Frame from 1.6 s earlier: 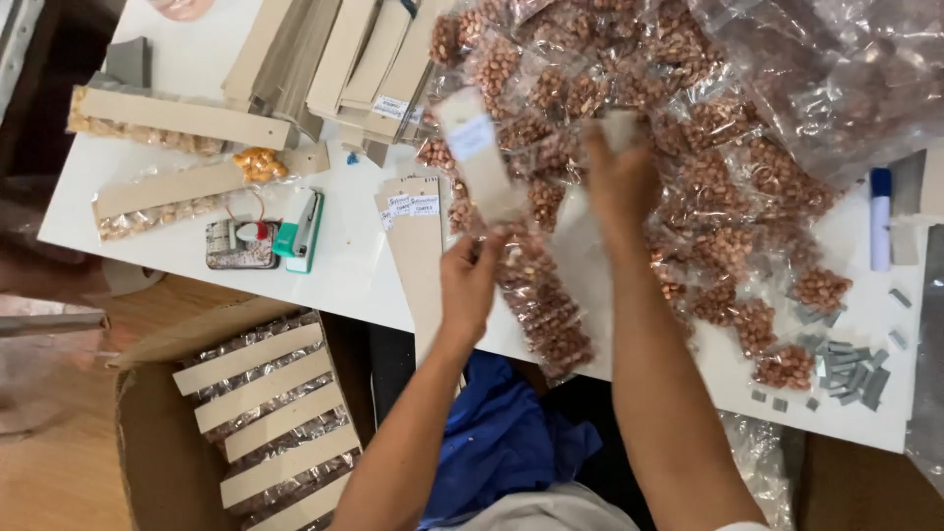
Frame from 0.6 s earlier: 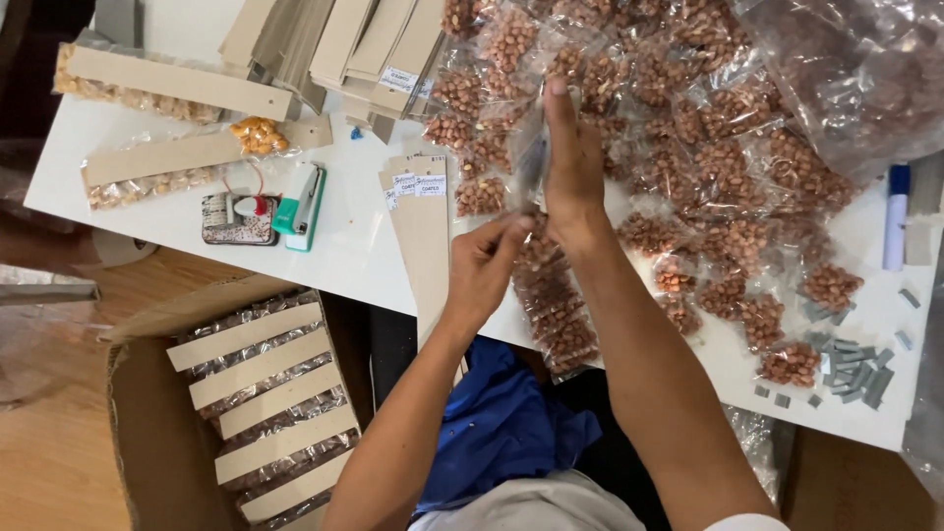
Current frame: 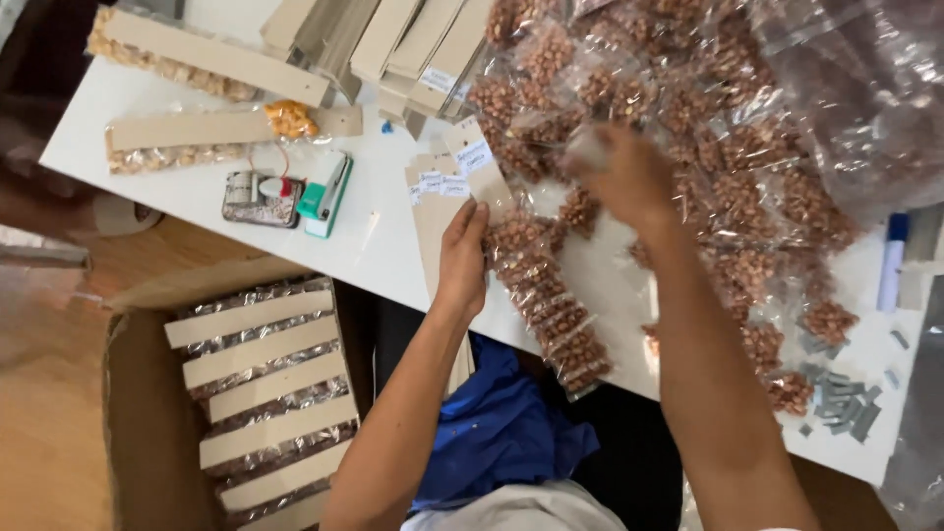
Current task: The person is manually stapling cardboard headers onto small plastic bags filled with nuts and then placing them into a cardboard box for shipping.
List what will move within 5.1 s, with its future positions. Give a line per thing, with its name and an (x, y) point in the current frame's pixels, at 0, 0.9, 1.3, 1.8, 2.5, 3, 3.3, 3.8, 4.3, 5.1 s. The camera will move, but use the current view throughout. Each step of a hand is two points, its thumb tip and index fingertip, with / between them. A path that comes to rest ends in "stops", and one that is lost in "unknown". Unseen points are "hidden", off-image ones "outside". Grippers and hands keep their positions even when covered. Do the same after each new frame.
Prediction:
beige hand stapler: (588, 150) (578, 151) (567, 180) (621, 277) (614, 278) (598, 263) (762, 131) (673, 156) (743, 174) (534, 377)
labelled cardboard strip with peanut bags: (524, 258) (542, 265) (547, 280) (258, 394) (279, 381) (274, 392) stops
labelled cardboard strip with peanut bags: (440, 243) (440, 243) (440, 243) (440, 243) (440, 243) (440, 243) (440, 243) (440, 243) (440, 243) (446, 290)
small bag of peanuts: (528, 227) (528, 227) (528, 227) (528, 227) (528, 227) (528, 227) (528, 227) (528, 227) (528, 227) (564, 299)
left hand: (485, 203)/(474, 200) (507, 210)/(520, 239) (549, 248)/(556, 272) (242, 437)/(225, 375) (361, 403)/(362, 364) (444, 258)/(434, 217) (509, 241)/(489, 198) (511, 244)/(492, 204) (507, 247)/(498, 208) (422, 371)/(412, 344)
right hand: (564, 169)/(590, 141) (530, 161)/(552, 167) (592, 125)/(558, 168) (612, 250)/(607, 267) (599, 259)/(596, 273) (572, 261)/(573, 278) (742, 121)/(780, 99) (651, 163)/(663, 137) (811, 159)/(779, 133) (556, 364)/(534, 348)

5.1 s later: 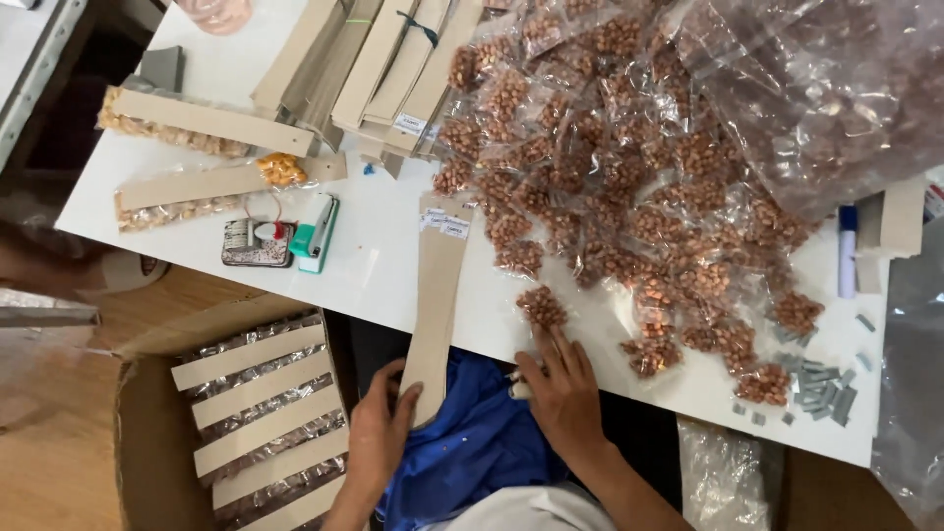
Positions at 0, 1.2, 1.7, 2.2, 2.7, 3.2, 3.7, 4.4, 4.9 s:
beige hand stapler: (522, 383) (590, 289) (595, 267) (550, 252) (643, 231) (565, 230) (543, 259) (553, 249) (566, 204)
labelled cardboard strip with peanut bags: (435, 310) (508, 166) (496, 165) (521, 161) (474, 149) (511, 160) (464, 178) (504, 178) (530, 177)
small bag of peanuts: (541, 307) (531, 332) (526, 320) (515, 301) (498, 293) hidden hidden hidden hidden
left hand: (418, 388)/(406, 364) (531, 296)/(543, 295) (511, 292)/(521, 285) (524, 295)/(509, 276) (487, 260)/(502, 258) (503, 266)/(515, 284) (488, 287)/(500, 291) (503, 262)/(518, 282) (510, 279)/(521, 278)
right hand: (542, 370)/(520, 357) (554, 297)/(559, 272) (551, 270)/(569, 236) (573, 197)/(539, 210) (590, 238)/(597, 233) (533, 224)/(547, 233) (535, 268)/(562, 245) (528, 250)/(544, 256) (552, 200)/(532, 217)

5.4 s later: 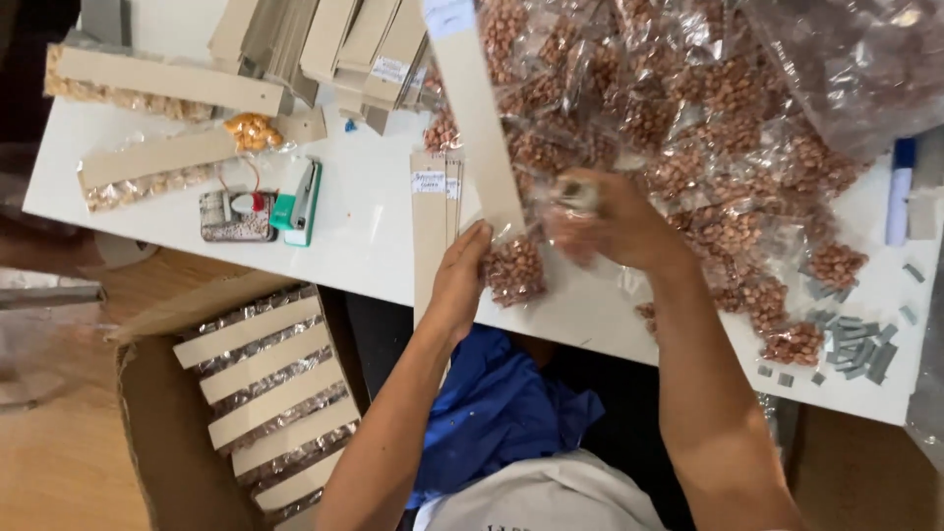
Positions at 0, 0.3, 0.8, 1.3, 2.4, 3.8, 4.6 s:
beige hand stapler: (578, 196) (548, 184) (531, 181) (511, 291) (526, 191) (532, 155) (555, 169)
labelled cardboard strip with peanut bags: (481, 133) (497, 148) (522, 136) (472, 143) (460, 187) (509, 176) (505, 168)
left hand: (489, 226)/(486, 223) (503, 231)/(518, 246) (510, 240)/(515, 225) (457, 193)/(483, 201) (474, 226)/(472, 205) (519, 251)/(516, 248) (471, 182)/(499, 186)
right hand: (556, 222)/(555, 194) (513, 198)/(535, 176) (535, 123)/(498, 147) (502, 253)/(515, 258) (548, 160)/(554, 161) (521, 99)/(492, 111) (528, 184)/(536, 169)

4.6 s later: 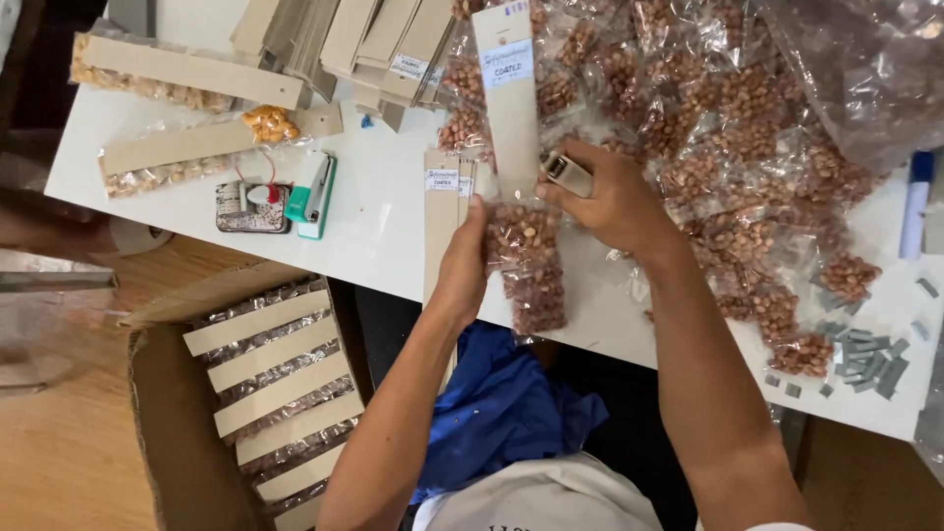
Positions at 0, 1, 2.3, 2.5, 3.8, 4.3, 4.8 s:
beige hand stapler: (568, 173) (659, 157) (624, 349) (597, 365) (555, 328) (595, 192) (559, 272)
labelled cardboard strip with peanut bags: (518, 170) (514, 206) (518, 208) (519, 210) (510, 191) (517, 209) (523, 198)
left hand: (484, 182)/(511, 188) (493, 213)/(487, 202) (502, 195)/(511, 214) (501, 194)/(512, 214) (504, 192)/(511, 215) (502, 199)/(506, 193) (525, 179)/(541, 184)
right hand: (540, 186)/(548, 172) (609, 160)/(622, 158) (603, 337)/(599, 319) (590, 351)/(584, 329) (562, 308)/(563, 305) (601, 197)/(614, 183) (531, 234)/(543, 241)

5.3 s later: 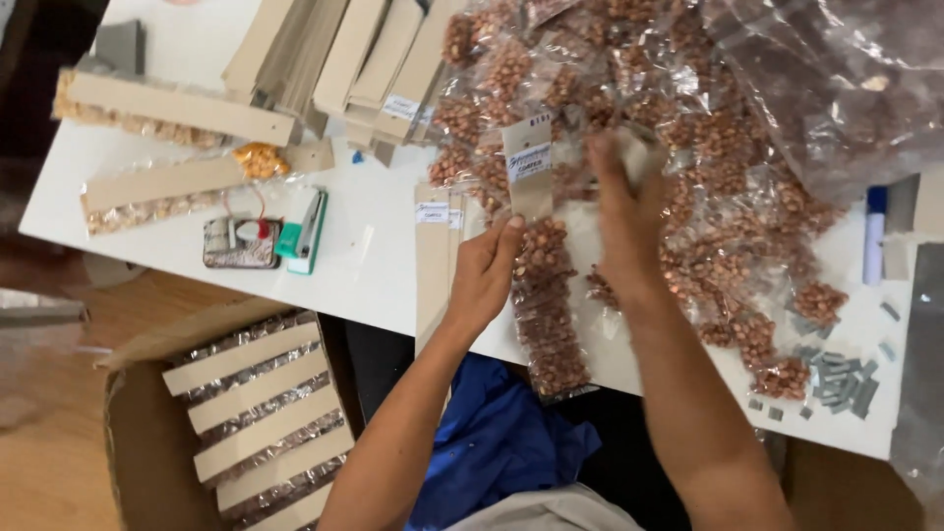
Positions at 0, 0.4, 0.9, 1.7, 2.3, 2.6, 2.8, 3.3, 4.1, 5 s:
beige hand stapler: (634, 153) (545, 168) (638, 150) (569, 168) (588, 268) (584, 268) (576, 271) (458, 180) hidden (557, 98)
labelled cardboard strip with peanut bags: (541, 254) (541, 260) (527, 263) (552, 270) (270, 488) (192, 509) (271, 475) (279, 475) stops
left hand: (516, 222)/(519, 267) (518, 235)/(528, 258) (491, 203)/(494, 199) (544, 241)/(552, 226) (241, 507)/(247, 480) (184, 522)/(200, 513) (319, 467)/(314, 440) (377, 332)/(372, 314) (452, 249)/(439, 212) (439, 259)/(427, 220)
right hand: (583, 133)/(587, 145) (558, 126)/(531, 181) (577, 169)/(584, 159) (589, 121)/(550, 168) (562, 255)/(576, 260) (559, 258)/(574, 261) (556, 263)/(569, 264) (473, 194)/(461, 162) unknown

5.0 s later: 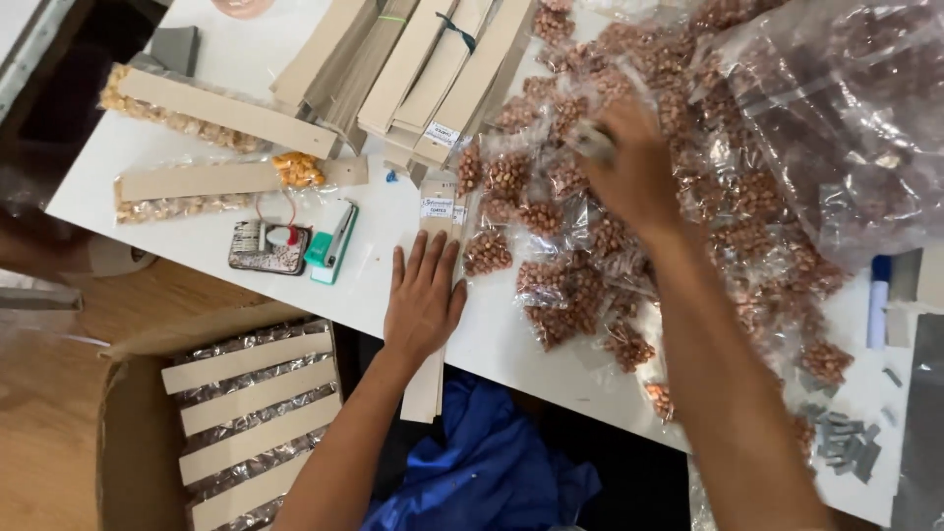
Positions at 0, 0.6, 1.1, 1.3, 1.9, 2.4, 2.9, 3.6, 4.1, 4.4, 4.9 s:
beige hand stapler: (593, 142) (600, 388) (611, 410) (626, 418) (584, 421) (585, 396) (589, 347) (543, 338) (541, 419) (573, 429) (531, 453)
labelled cardboard strip: (429, 295) (443, 317) (442, 320) (438, 320) (398, 239) (500, 211) (508, 226) (511, 225) (418, 219) (437, 216) (512, 233)
small bag of peanuts: hidden (590, 326) (618, 350) (617, 353) (589, 360) (562, 425) (534, 388) (516, 375) (473, 371) (480, 374) (488, 401)
small bag of peanuts: (552, 323) (552, 323) (552, 323) (552, 323) (552, 323) hidden hidden hidden (535, 377) (554, 365) (498, 384)
left hand: (465, 280)/(457, 242) (460, 366)/(442, 324) (439, 400)/(411, 363) (431, 395)/(409, 376) (434, 379)/(427, 362) (514, 345)/(526, 338) (525, 354)/(534, 362) (512, 370)/(498, 338) (453, 347)/(465, 362) (460, 351)/(474, 346) (490, 362)/(500, 375)
right hand: (574, 159)/(582, 146) (608, 376)/(602, 362) (624, 382)/(604, 360) (631, 423)/(625, 390) (600, 431)/(591, 396) (566, 414)/(567, 383) (550, 351)/(565, 323) (554, 278)/(519, 273) (549, 408)/(556, 400) (556, 391)/(575, 395) (510, 410)/(516, 406)

